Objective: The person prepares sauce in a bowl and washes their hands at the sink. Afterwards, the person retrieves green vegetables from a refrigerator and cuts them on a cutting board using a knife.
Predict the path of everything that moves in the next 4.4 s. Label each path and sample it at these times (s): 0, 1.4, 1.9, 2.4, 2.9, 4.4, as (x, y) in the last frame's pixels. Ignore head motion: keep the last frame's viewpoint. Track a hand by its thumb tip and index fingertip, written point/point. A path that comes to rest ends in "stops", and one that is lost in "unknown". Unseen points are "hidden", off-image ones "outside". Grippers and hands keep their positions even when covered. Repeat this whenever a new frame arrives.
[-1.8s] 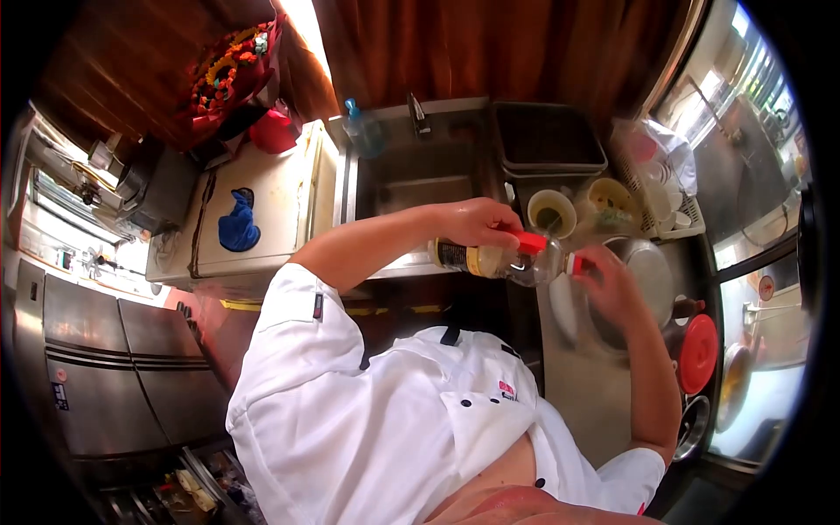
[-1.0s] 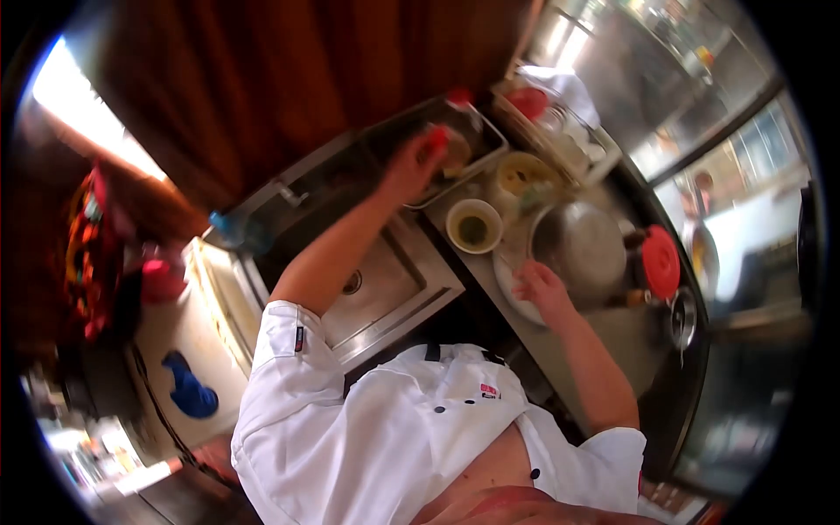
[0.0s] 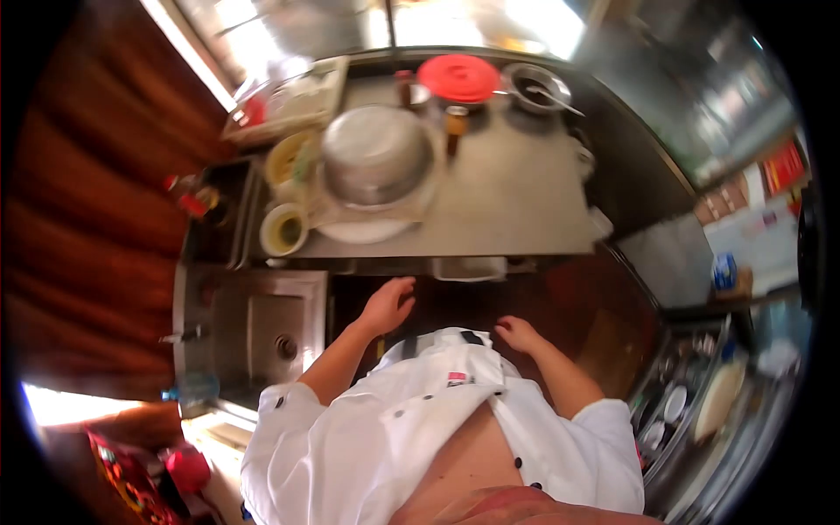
bowl of sliced green and red peppers: hidden (695, 513) (695, 513) (695, 513) hidden outside
left hand: (411, 300)/(412, 282) (701, 320)/(698, 316) (697, 360)/(696, 358) (729, 408)/(727, 409) (708, 386)/(707, 381) (626, 438)/(625, 436)
right hand: (497, 329)/(501, 322) (615, 433)/(608, 434) (675, 445)/(670, 445) (695, 494)/(688, 498) (691, 517)/(686, 519) outside

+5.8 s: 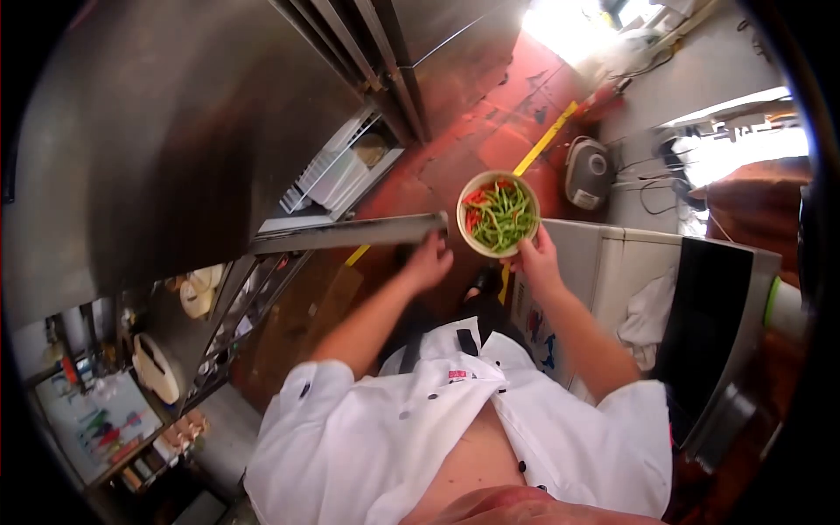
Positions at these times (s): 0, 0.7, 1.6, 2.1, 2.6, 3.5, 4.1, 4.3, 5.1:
bowl of sliced green and red peppers: (497, 214) (431, 287) (365, 211) (319, 175) (316, 177) (316, 177) hidden hidden hidden
stainless steel refrigerator door: (352, 234) (320, 306) (320, 306) (320, 306) (320, 306) (320, 306) (320, 306) hidden hidden
left hand: (451, 255)/(435, 233) (405, 363)/(392, 355) (367, 233)/(368, 232) (320, 188)/(329, 187) (369, 244)/(364, 228) (352, 405)/(331, 402) (342, 469)/(345, 473) (323, 461)/(327, 462) (252, 472)/(255, 472)
right hand: (522, 239)/(520, 220) (455, 298)/(448, 274) (479, 265)/(477, 252) (477, 265)/(476, 256) (483, 268)/(484, 261) (337, 369)/(336, 359) (256, 467)/(258, 462) (237, 461)/(240, 457) (206, 439)/(204, 437)

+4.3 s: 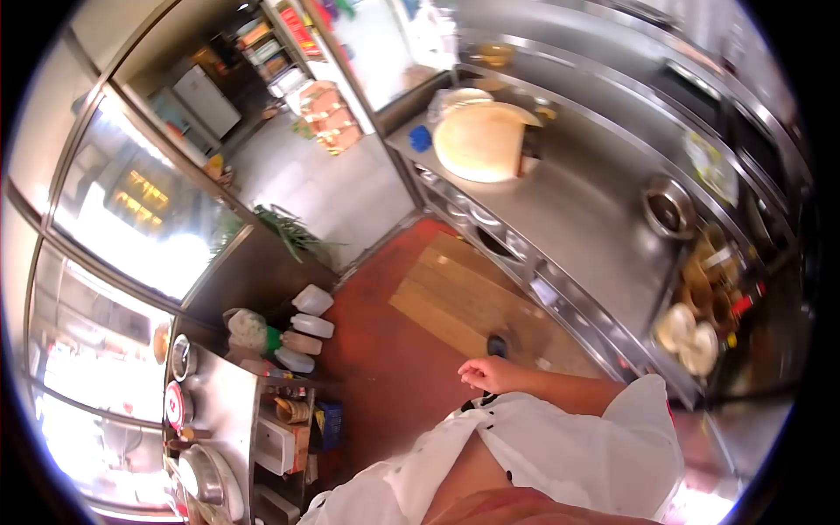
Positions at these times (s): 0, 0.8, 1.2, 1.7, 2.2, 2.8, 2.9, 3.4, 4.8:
left hand: (409, 438)/(399, 434) (317, 261)/(316, 264) (289, 216)/(289, 220) (292, 194)/(292, 195) (290, 144)/(289, 145) (347, 91)/(346, 93) (356, 90)/(354, 93) (453, 30)/(455, 32) (545, 24)/(544, 26)
right hand: (465, 379)/(461, 374) (377, 201)/(382, 201) (341, 167)/(346, 168) (318, 116)/(320, 118) (367, 139)/(369, 141) (405, 77)/(406, 80) (413, 69)/(414, 72) (464, 58)/(462, 59) (551, 17)/(556, 22)

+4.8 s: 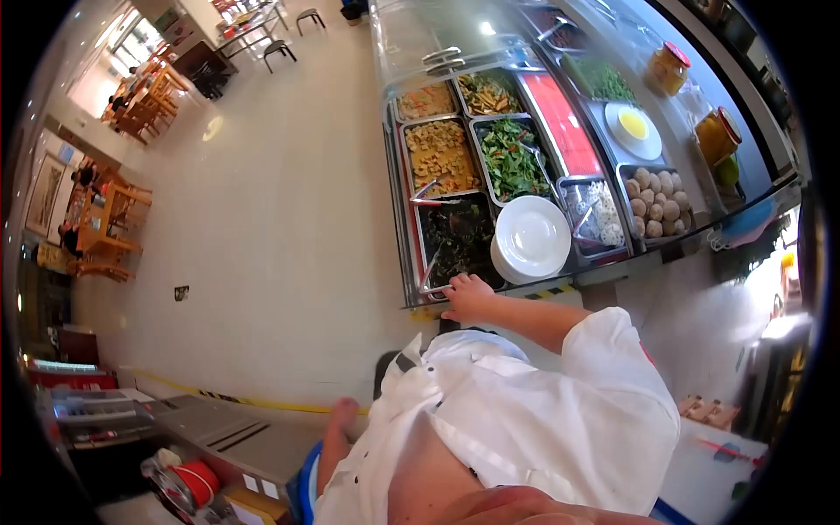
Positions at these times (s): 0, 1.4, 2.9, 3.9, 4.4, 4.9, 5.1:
left hand: (354, 402)/(354, 405) (341, 292)/(341, 294) (274, 295)/(279, 295) (300, 278)/(303, 278) (320, 312)/(324, 312) (403, 396)/(407, 391) (452, 405)/(452, 403)
right hand: (446, 315)/(449, 293) (432, 364)/(444, 362) (325, 409)/(345, 390) (350, 341)/(358, 343) (361, 393)/(369, 384) (424, 486)/(436, 460) (463, 493)/(469, 469)

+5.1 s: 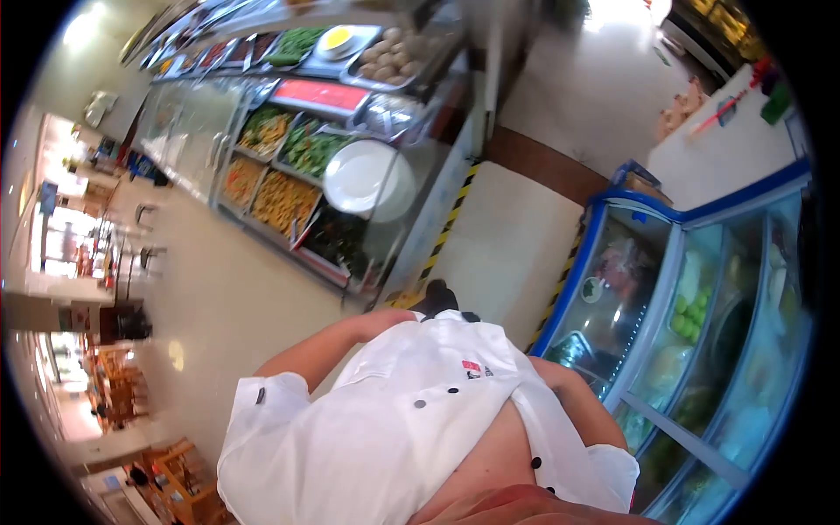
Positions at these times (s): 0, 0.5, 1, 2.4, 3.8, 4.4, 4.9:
left hand: (412, 335)/(415, 334) (548, 153)/(544, 157) (598, 92)/(596, 96) (637, 7)/(635, 6) outside outside outside
right hand: (510, 387)/(498, 364) (607, 239)/(605, 238) (629, 182)/(628, 188) (699, 40)/(699, 43) (701, 26)/(701, 28) (695, 25)/(695, 26) (700, 33)/(701, 35)

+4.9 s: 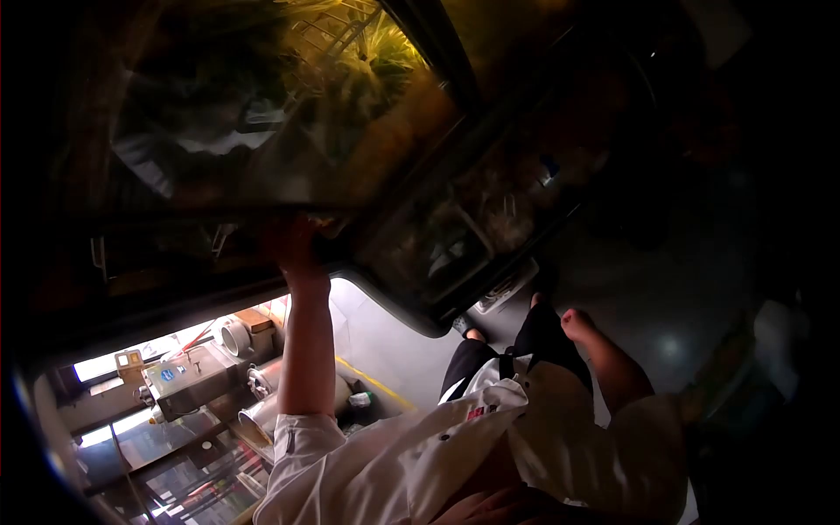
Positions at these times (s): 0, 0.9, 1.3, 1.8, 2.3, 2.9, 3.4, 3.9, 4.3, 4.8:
sliding glass cooler door: (269, 105) (510, 58) (510, 58) (510, 58) (510, 58) (510, 58) (510, 58) (510, 58) (510, 58) outside
plastic bag of green vegetables: (177, 144) (177, 144) (177, 144) (177, 144) (177, 144) (175, 190) (203, 370) (355, 308) (559, 264) (641, 321)
left hand: (294, 223)/(277, 210) (338, 142)/(305, 118) (291, 139)/(275, 139) (348, 70)/(342, 53) (359, 174)/(334, 137) (195, 216)/(156, 219) (279, 419)/(236, 421) (323, 376)/(321, 358) (413, 287)/(411, 256) (428, 52)/(426, 27)
right hand: (561, 321)/(564, 320) (555, 338)/(557, 339) (569, 342)/(571, 343) (568, 338)/(569, 340) (579, 331)/(581, 332) (544, 327)/(544, 328) (454, 339)/(443, 335) (402, 315)/(393, 293) (565, 297)/(579, 267) (638, 338)/(640, 338)

